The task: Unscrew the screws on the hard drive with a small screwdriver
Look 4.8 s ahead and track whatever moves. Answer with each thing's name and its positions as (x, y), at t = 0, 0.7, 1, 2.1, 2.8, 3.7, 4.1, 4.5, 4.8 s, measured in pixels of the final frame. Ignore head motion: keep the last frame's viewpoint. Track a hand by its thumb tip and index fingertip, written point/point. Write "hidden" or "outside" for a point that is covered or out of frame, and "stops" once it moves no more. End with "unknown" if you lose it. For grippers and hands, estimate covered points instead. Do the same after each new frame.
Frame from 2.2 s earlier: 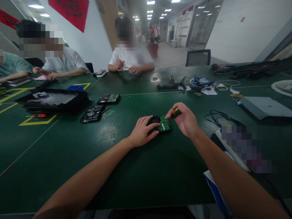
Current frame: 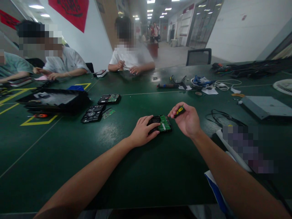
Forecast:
small black and yellow screwdriver: (179, 111) (177, 111) (176, 110) (173, 112) (174, 112) (177, 110) (175, 112) (176, 110) (174, 112)
right hand: (184, 102)/(178, 109) (181, 102)/(174, 107) (183, 100)/(170, 104) (176, 104)/(170, 107) (179, 103)/(169, 108) (183, 100)/(172, 105) (179, 104)/(174, 109) (182, 101)/(170, 104) (177, 105)/(171, 108)

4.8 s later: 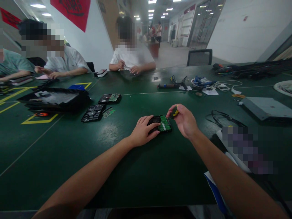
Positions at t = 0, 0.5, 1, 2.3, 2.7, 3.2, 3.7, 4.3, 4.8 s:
right hand: (177, 105)/(171, 109) (183, 100)/(171, 105) (182, 102)/(176, 107) (179, 103)/(169, 105) (179, 103)/(172, 110) (176, 105)/(169, 109) (182, 102)/(171, 107) (182, 103)/(174, 110) (178, 105)/(172, 109)

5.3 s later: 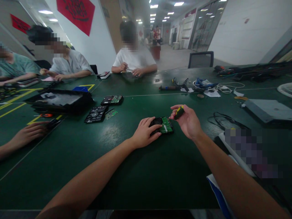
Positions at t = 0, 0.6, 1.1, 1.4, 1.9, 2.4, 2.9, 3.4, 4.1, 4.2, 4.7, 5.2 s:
right hand: (184, 103)/(174, 107) (187, 103)/(177, 109) (181, 107)/(175, 109) (182, 107)/(177, 109) (180, 108)/(174, 107) (187, 103)/(176, 108) (181, 107)/(177, 111) (190, 102)/(178, 107) (182, 107)/(177, 112) (183, 106)/(177, 112) (182, 106)/(178, 103) (176, 114)/(180, 105)

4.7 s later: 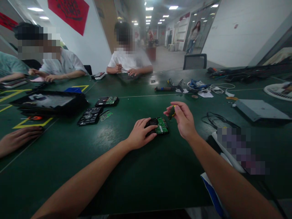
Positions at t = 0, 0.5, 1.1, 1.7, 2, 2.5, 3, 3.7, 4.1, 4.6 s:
small black and yellow screwdriver: (172, 113) (173, 111) (175, 110) (166, 107) (162, 109) (164, 109) (166, 108) (172, 108) (170, 111) (172, 110)
right hand: (176, 106)/(172, 104) (171, 115)/(174, 106) (171, 115)/(176, 104) (165, 112)/(164, 102) (164, 114)/(160, 104) (164, 113)/(163, 106) (163, 110)/(164, 105) (168, 110)/(171, 101) (168, 115)/(169, 104) (169, 116)/(176, 103)

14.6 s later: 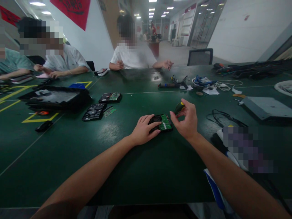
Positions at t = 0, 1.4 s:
small black and yellow screwdriver: (179, 108) (177, 116)
right hand: (173, 113)/(182, 99) (175, 116)/(174, 117)

